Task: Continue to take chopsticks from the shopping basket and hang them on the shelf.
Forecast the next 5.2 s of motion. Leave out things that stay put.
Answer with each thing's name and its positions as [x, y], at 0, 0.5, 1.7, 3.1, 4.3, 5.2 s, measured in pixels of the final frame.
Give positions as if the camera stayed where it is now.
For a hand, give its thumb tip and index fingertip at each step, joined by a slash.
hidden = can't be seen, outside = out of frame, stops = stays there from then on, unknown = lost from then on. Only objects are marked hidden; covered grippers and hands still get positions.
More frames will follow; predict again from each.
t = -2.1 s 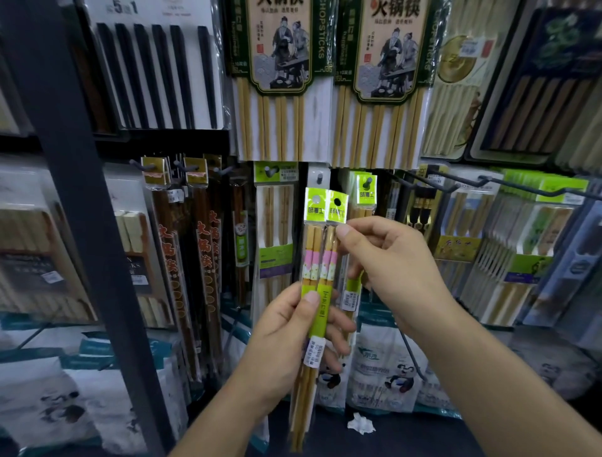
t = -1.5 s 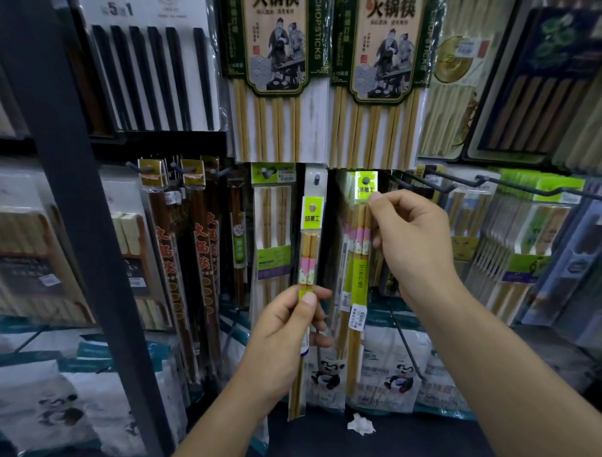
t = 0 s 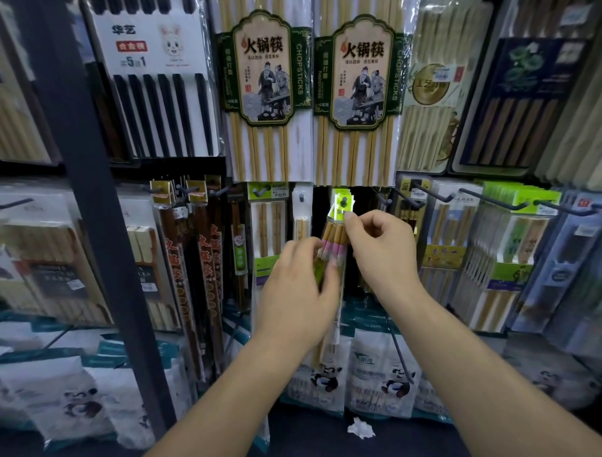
lime-label pink chopstick pack: [325, 278] [336, 269] [338, 265] [339, 287] hidden hidden
left hand: [334, 257]/[329, 245] [342, 244]/[333, 223] [339, 244]/[329, 225] outside outside outside
right hand: [350, 211]/[348, 237] [347, 216]/[356, 213] [351, 231]/[340, 218] outside outside outside

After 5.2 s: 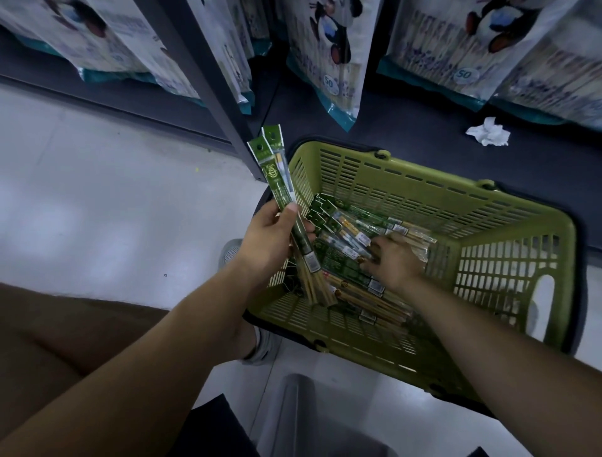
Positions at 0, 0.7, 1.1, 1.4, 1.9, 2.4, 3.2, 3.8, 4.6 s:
left hand: [291, 204]/[298, 212] [299, 212]/[305, 219] [303, 217]/[309, 219] [310, 208]/[318, 197] [321, 215]/[317, 200] [303, 208]/[293, 191] [301, 208]/[294, 191] [322, 205]/[320, 194] [307, 207]/[296, 197]
right hand: [362, 263]/[374, 242] [355, 262]/[361, 257] [366, 243]/[369, 246] [326, 221]/[327, 221] [318, 226]/[307, 209] [353, 273]/[361, 252] [359, 255]/[364, 258] [324, 218]/[321, 213] [354, 284]/[358, 268]

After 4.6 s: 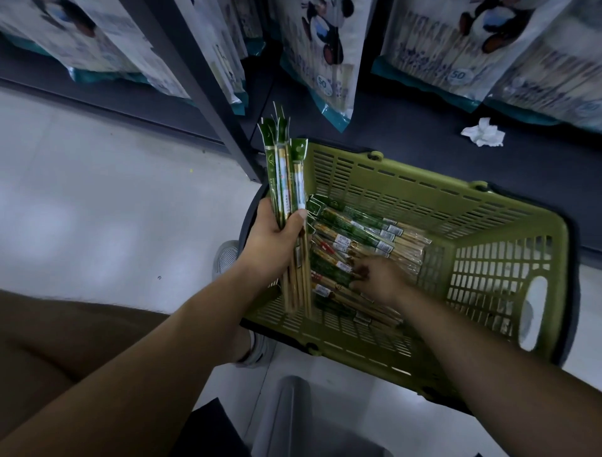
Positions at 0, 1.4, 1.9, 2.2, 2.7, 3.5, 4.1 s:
dark green chopstick pack: hidden [349, 206] [551, 148] hidden hidden hidden hidden
left hand: [300, 208]/[289, 199] [343, 176]/[336, 157] [586, 86]/outside unknown
right hand: [350, 285]/[353, 269] [334, 200]/[336, 186] unknown

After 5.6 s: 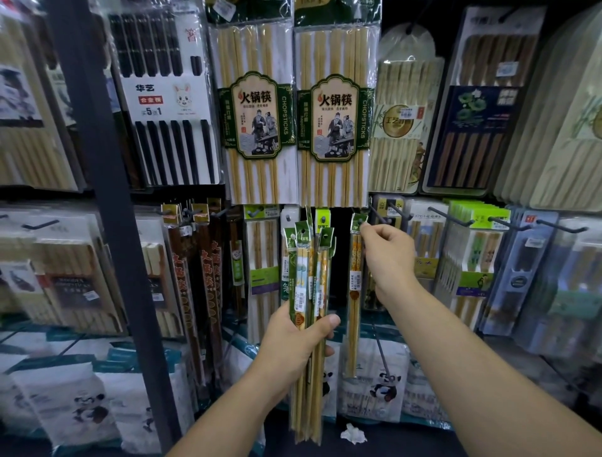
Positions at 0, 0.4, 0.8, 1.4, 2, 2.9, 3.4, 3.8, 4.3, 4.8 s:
green-topped blue chopstick pack: hidden [329, 327] [341, 319] [356, 300] [353, 285] hidden hidden hidden hidden hidden
green-topped orange chopstick pack: hidden hidden [323, 319] [319, 328] [330, 328] [356, 293] [349, 289] hidden hidden hidden
green-topped blue chopstick pack: hidden hidden hidden hidden hidden [316, 331] [322, 334] [347, 310] [356, 296] [355, 290]
left hand: [338, 318]/[324, 312] [341, 316]/[327, 307] [339, 311]/[331, 299] [331, 311]/[326, 307] [334, 313]/[335, 312] [326, 304]/[321, 312] [332, 308]/[327, 307] [319, 299]/[326, 301] [328, 308]/[322, 312] [325, 301]/[324, 311]
right hand: [364, 226]/[363, 245] [345, 239]/[339, 253] [360, 238]/[350, 245] [366, 224]/[359, 241] [355, 236]/[349, 252] [365, 226]/[358, 241] [352, 239]/[344, 249] [363, 230]/[356, 239] [365, 224]/[362, 244] [367, 231]/[365, 240]

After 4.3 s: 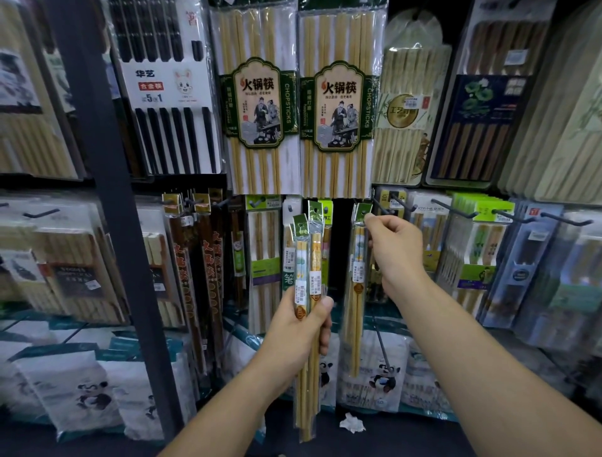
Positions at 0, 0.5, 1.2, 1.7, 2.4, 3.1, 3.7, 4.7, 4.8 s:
green-topped blue chopstick pack: hidden [319, 312] [353, 302] [358, 286] [353, 276] hidden hidden hidden hidden
green-topped orange chopstick pack: [315, 306] [314, 304] [319, 308] [314, 312] [319, 311] [355, 297] [354, 285] hidden hidden
green-topped blue chopstick pack: hidden hidden hidden hidden hidden [314, 347] [318, 346] [355, 290] [353, 290]
left hand: [330, 299]/[323, 302] [327, 291]/[326, 302] [325, 291]/[331, 299] [320, 296]/[324, 313] [329, 298]/[326, 301] [322, 290]/[324, 309] [333, 295]/[329, 302] [331, 298]/[327, 296] [329, 296]/[315, 283]
right hand: [368, 216]/[364, 235] [369, 222]/[368, 232] [366, 221]/[359, 223] [366, 214]/[362, 222] [365, 221]/[369, 235] [367, 220]/[359, 233] [369, 223]/[366, 237] stops

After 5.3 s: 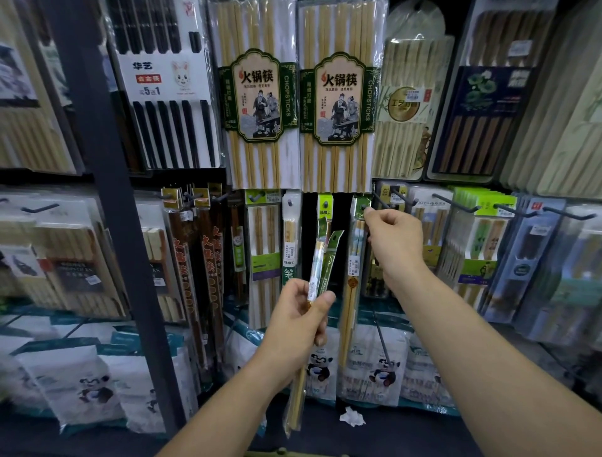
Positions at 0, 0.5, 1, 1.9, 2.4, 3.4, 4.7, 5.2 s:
green-topped orange chopstick pack: [315, 316] [323, 324] [334, 310] [359, 281] [355, 278] hidden hidden hidden
green-topped blue chopstick pack: [309, 313] [311, 314] [313, 316] [317, 309] [317, 307] [342, 285] [355, 269] [355, 261]
left hand: [332, 292]/[317, 298] [325, 288]/[331, 295] [320, 285]/[333, 293] [322, 289]/[328, 283] [324, 291]/[328, 286] [348, 265]/[350, 260] [359, 239]/[350, 216] [355, 222]/[346, 210]
right hand: [371, 207]/[372, 235] [345, 234]/[340, 249] [354, 230]/[347, 237] [371, 207]/[373, 236] [371, 207]/[372, 235] [374, 210]/[365, 217] [367, 226]/[368, 226] [365, 236]/[355, 227]

